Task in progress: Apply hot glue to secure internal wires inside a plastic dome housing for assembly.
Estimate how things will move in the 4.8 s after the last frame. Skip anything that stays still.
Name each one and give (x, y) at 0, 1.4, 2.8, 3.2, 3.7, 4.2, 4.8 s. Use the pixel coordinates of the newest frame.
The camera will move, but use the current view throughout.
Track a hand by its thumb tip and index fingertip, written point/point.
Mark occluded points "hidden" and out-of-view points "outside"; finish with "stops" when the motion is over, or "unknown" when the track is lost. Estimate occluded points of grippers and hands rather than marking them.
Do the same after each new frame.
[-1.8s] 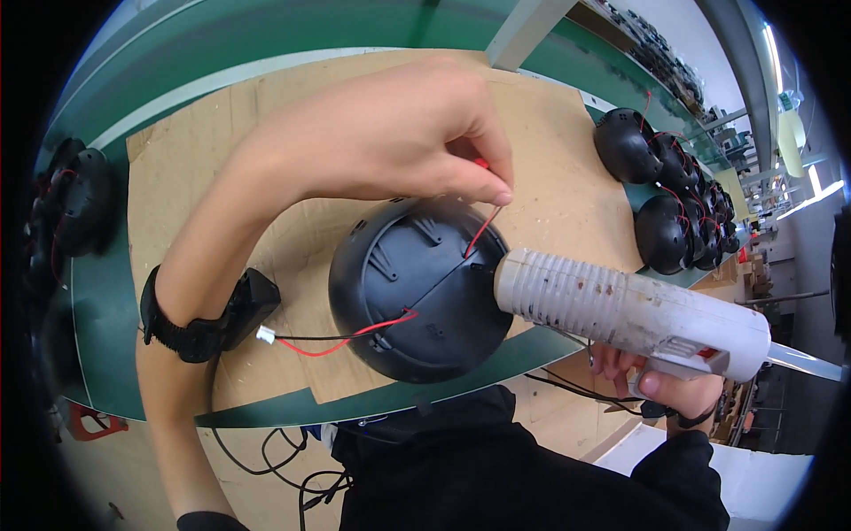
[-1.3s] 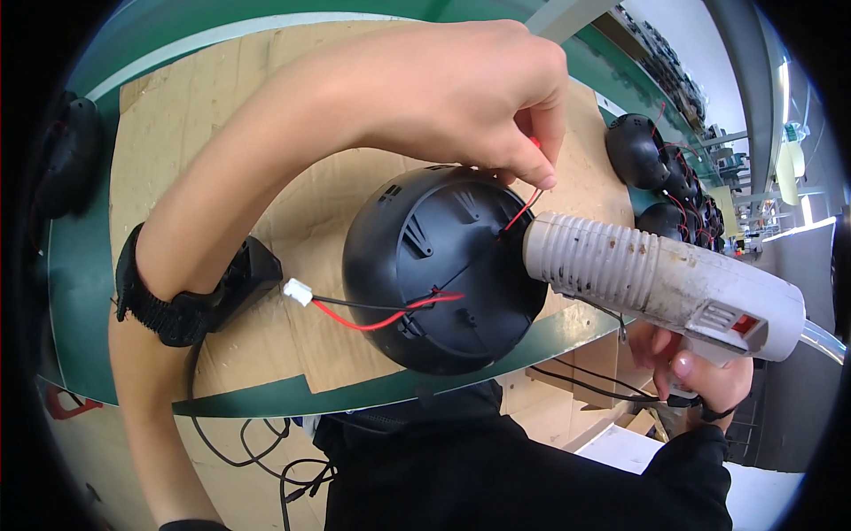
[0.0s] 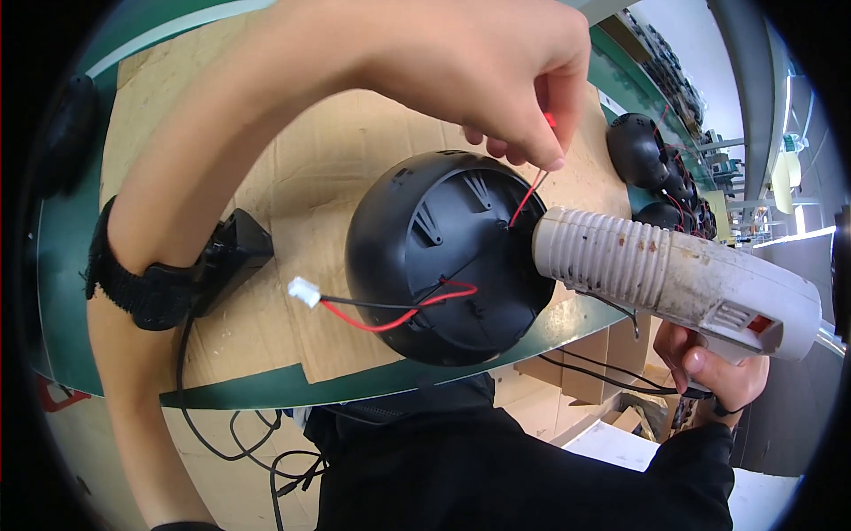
white hot glue gun: (685, 281) (684, 283) (673, 307) (670, 325) (664, 322) (645, 350) (652, 321)
black plastic dome housing: (449, 259) (444, 274) (452, 255) (446, 264) (494, 268) (467, 270) (425, 273)
left hand: (555, 155)/(534, 150) (503, 190)/(509, 209) (538, 164)/(525, 160) (532, 207)/(538, 207) (360, 309)/(407, 204) (407, 256)/(406, 232) (482, 143)/(411, 132)
right hand: (676, 357)/(705, 257) (684, 363)/(705, 260) (666, 362)/(683, 280) (652, 369)/(684, 287) (649, 393)/(699, 306) (646, 400)/(663, 337) (642, 409)/(674, 303)

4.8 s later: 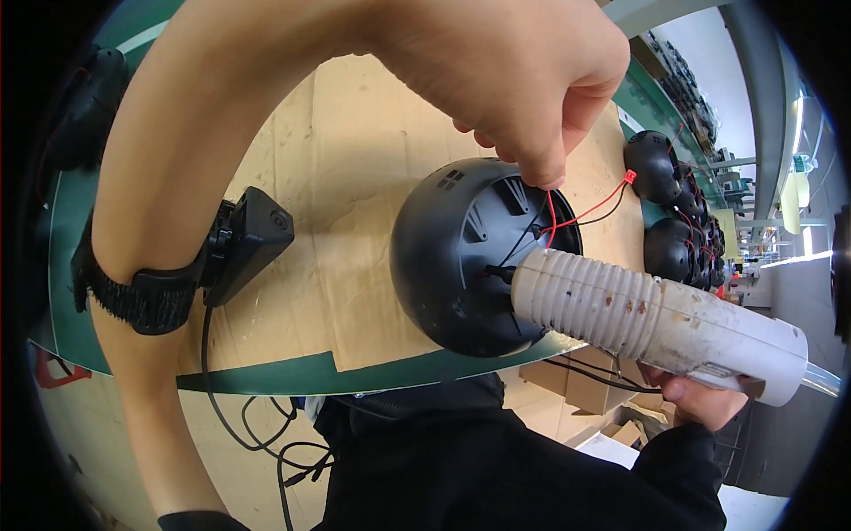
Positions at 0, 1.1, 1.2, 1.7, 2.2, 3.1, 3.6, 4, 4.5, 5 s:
white hot glue gun: (665, 325) (668, 333) (669, 334) (662, 333) (667, 328) (659, 330) (675, 326) (666, 328) (689, 328) (655, 288)
black plastic dome housing: (484, 258) (485, 252) (482, 256) (481, 258) (505, 261) (487, 259) (478, 255) (478, 258) (486, 254) (486, 254)
left hand: (544, 152)/(486, 136) (460, 192)/(426, 183) (448, 201)/(418, 193) (434, 233)/(429, 223) (467, 282)/(487, 269) (435, 259)/(444, 248) (410, 227)/(425, 215) (421, 234)/(431, 208) (484, 147)/(457, 124) (436, 137)/(435, 115)
right hand: (653, 405)/(685, 311) (639, 403)/(678, 313) (631, 409)/(669, 321) (644, 376)/(671, 330) (643, 394)/(692, 318) (633, 333)/(671, 301) (671, 390)/(698, 334) (675, 389)/(698, 338) (677, 387)/(674, 324) (644, 330)/(632, 294)

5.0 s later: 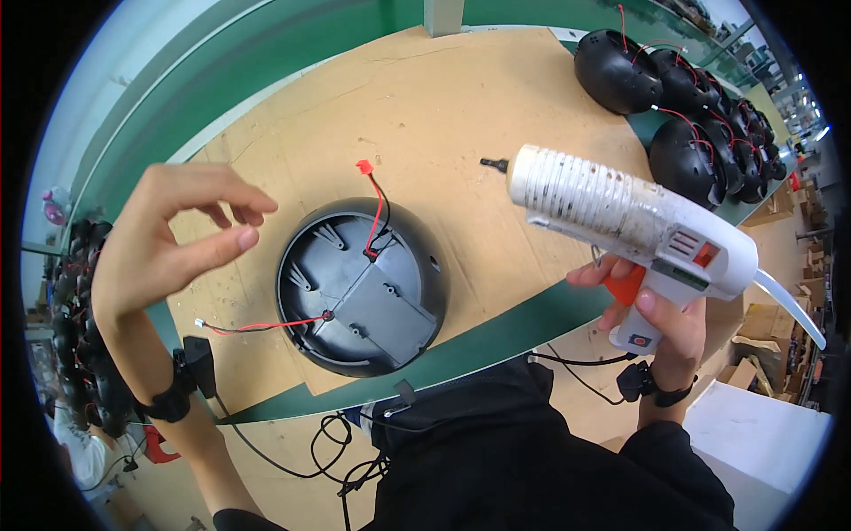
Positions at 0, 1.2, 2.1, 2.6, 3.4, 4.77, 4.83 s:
white hot glue gun: (641, 232) (654, 195) (550, 169) (600, 232) (377, 219) (456, 256) (456, 256)
black plastic dome housing: (363, 287) (356, 285) (274, 344) (455, 51) (542, 63) stops
left hand: (251, 236)/(259, 211) (382, 378)/(282, 230) (319, 400)/(195, 310) (464, 91)/(399, 11) (173, 372)/(165, 366) (377, 488)/(373, 486) (427, 479)/(426, 476)
right hand: (637, 298)/(613, 251) (648, 238)/(640, 210) (570, 219)/(583, 169) (593, 282)/(623, 253) (415, 307)/(418, 256) (588, 522)/(583, 517) (602, 510)/(596, 505)

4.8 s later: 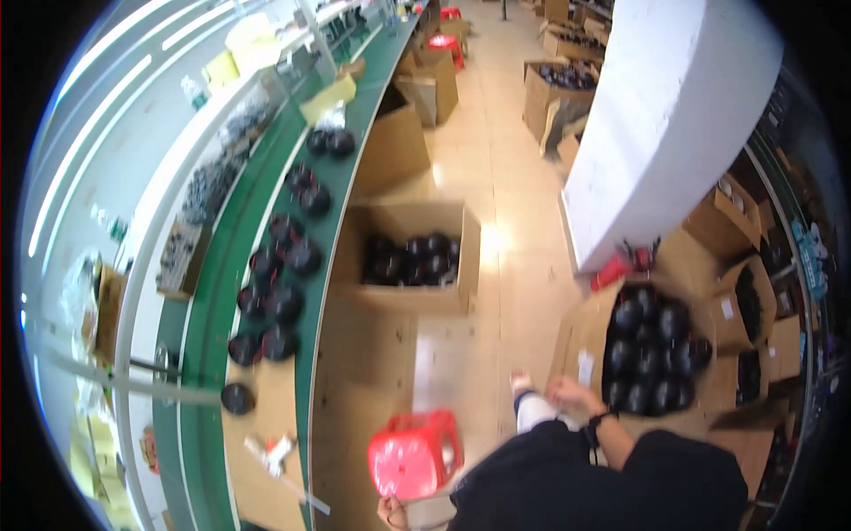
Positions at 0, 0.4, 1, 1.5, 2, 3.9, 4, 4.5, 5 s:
black plastic dome housing: (314, 199) (314, 199) (314, 199) (314, 199) (314, 199) (328, 187) (357, 183) (453, 252) hidden
black plastic dome housing: (299, 179) (299, 179) (299, 179) (299, 179) (299, 179) (297, 184) (301, 182) (400, 234) hidden
left hand: (392, 494)/(394, 493) (428, 317)/(428, 318) (418, 242)/(415, 240) (345, 163)/(340, 173) (345, 159)/(336, 169) (336, 193)/(324, 208) (366, 189)/(355, 206) (457, 252)/(461, 269) (336, 244)/(316, 266)
right hand: (547, 392)/(543, 393) (583, 297)/(575, 298) (494, 152)/(497, 159) (345, 126)/(339, 124) (341, 144)/(308, 148) (313, 177)/(284, 187) (319, 173)/(291, 185) (408, 218)/(392, 243) (352, 197)/(352, 201)

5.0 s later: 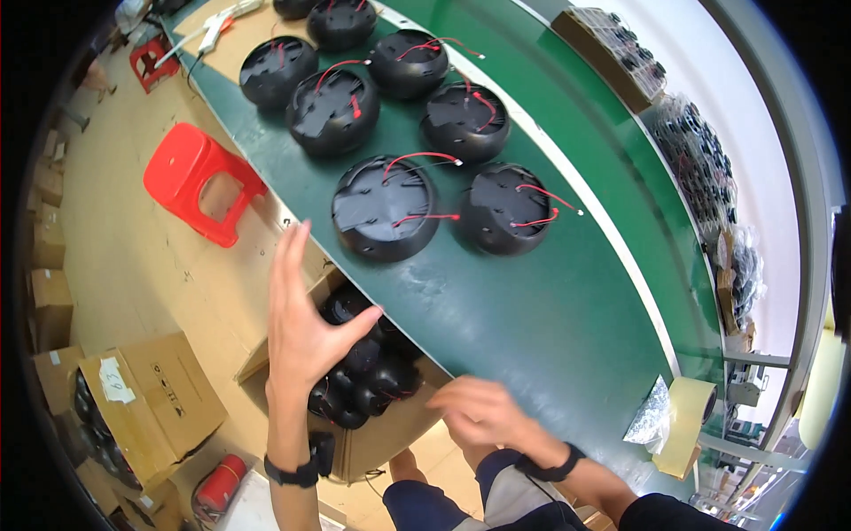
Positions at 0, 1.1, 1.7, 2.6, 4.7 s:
black plastic dome housing: (386, 206) (324, 319) hidden hidden hidden
black plastic dome housing: (505, 208) (505, 208) (483, 265) (359, 304) hidden
left hand: (357, 308)/(304, 233) (341, 326)/(308, 308) (496, 316)/(471, 225) (349, 312)/(344, 303) (362, 136)/(282, 83)
right hand: (449, 404)/(435, 399) (557, 273)/(554, 246) (553, 267)/(544, 243) (557, 276)/(549, 252) (538, 279)/(531, 257)

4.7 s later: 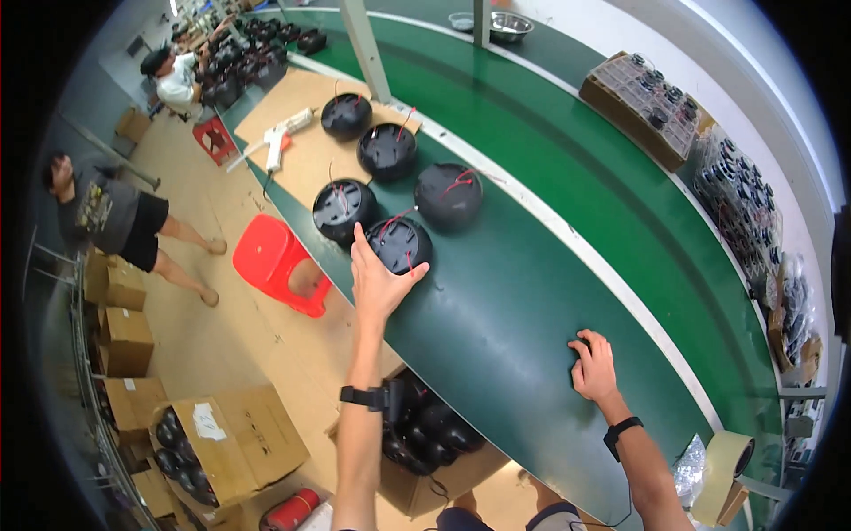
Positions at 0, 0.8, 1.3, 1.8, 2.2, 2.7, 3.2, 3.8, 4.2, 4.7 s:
black plastic dome housing: (398, 248) (453, 350) (454, 352) (454, 354) (464, 362) (406, 453) (411, 425) hidden hidden hidden
black plastic dome housing: (448, 195) (448, 195) (448, 195) (448, 195) (448, 195) (448, 195) (448, 195) (456, 199) (467, 269) (429, 467)
left hand: (427, 267)/(356, 225) (469, 378)/(425, 323) (440, 335)/(438, 325) (426, 354)/(427, 345) (471, 397)/(445, 329) (421, 464)/(384, 444) (403, 436)/(395, 420) (455, 175)/(449, 172) (468, 298)/(474, 233) (442, 482)/(422, 450)
right hand: (581, 363)/(574, 345) (580, 361)/(573, 343) (581, 360)/(574, 342) (582, 361)/(575, 342) (583, 355)/(575, 338) (608, 343)/(600, 322) (600, 357)/(591, 338) (580, 369)/(574, 350) (583, 359)/(577, 341) (602, 348)/(593, 328)

